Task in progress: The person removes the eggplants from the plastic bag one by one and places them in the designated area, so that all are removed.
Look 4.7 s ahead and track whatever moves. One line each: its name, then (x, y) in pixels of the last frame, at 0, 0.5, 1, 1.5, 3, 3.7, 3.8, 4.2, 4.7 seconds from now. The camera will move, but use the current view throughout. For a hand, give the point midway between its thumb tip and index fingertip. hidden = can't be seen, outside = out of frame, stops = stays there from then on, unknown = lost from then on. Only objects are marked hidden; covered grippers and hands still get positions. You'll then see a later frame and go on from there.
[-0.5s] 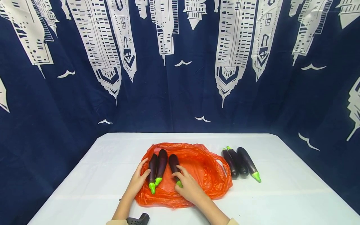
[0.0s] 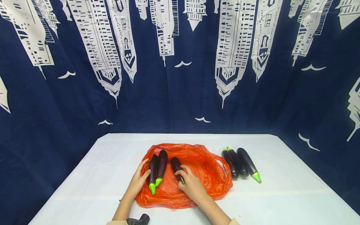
dark purple eggplant: (178, 170) (184, 176) (187, 163) (208, 142) (261, 159) (257, 162) stops
right hand: (181, 179) (185, 177) (191, 165) (211, 147) (267, 161) (264, 164) (265, 165) (265, 160) (247, 152)

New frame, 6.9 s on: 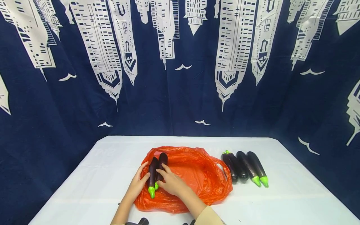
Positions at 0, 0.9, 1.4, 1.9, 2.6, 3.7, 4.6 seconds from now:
dark purple eggplant: (162, 168) (167, 169) (174, 169) (184, 168) (204, 163) (234, 160) (256, 155)
right hand: (160, 177) (169, 177) (176, 177) (187, 176) (210, 168) (238, 161) (263, 157)

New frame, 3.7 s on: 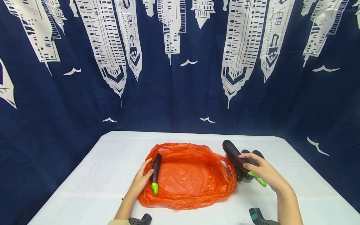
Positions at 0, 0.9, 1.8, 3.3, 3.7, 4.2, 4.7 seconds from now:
dark purple eggplant: (240, 160) (263, 154) (274, 162) (273, 166) stops
right hand: (244, 161) (270, 156) (284, 167) (284, 165) (278, 156) (259, 149) (235, 148)

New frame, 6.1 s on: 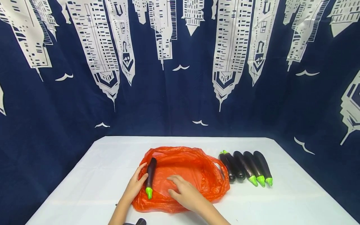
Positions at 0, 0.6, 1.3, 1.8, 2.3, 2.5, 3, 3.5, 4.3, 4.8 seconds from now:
dark purple eggplant: (150, 176) (150, 176) (150, 175) (153, 174) (154, 175) (155, 175) (160, 173) (169, 171) (190, 161) (212, 152)
right hand: (171, 183) (157, 176) (150, 177) (152, 177) (156, 175) (156, 175) (162, 175) (171, 174) (194, 165) (217, 154)

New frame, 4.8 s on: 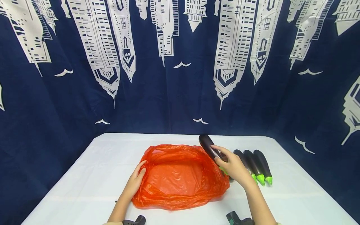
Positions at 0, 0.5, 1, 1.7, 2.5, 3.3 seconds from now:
dark purple eggplant: (213, 151) (241, 148) (266, 154) (278, 162) (274, 165) (280, 167)
right hand: (217, 153) (245, 147) (276, 154) (287, 167) (283, 169) (267, 149)

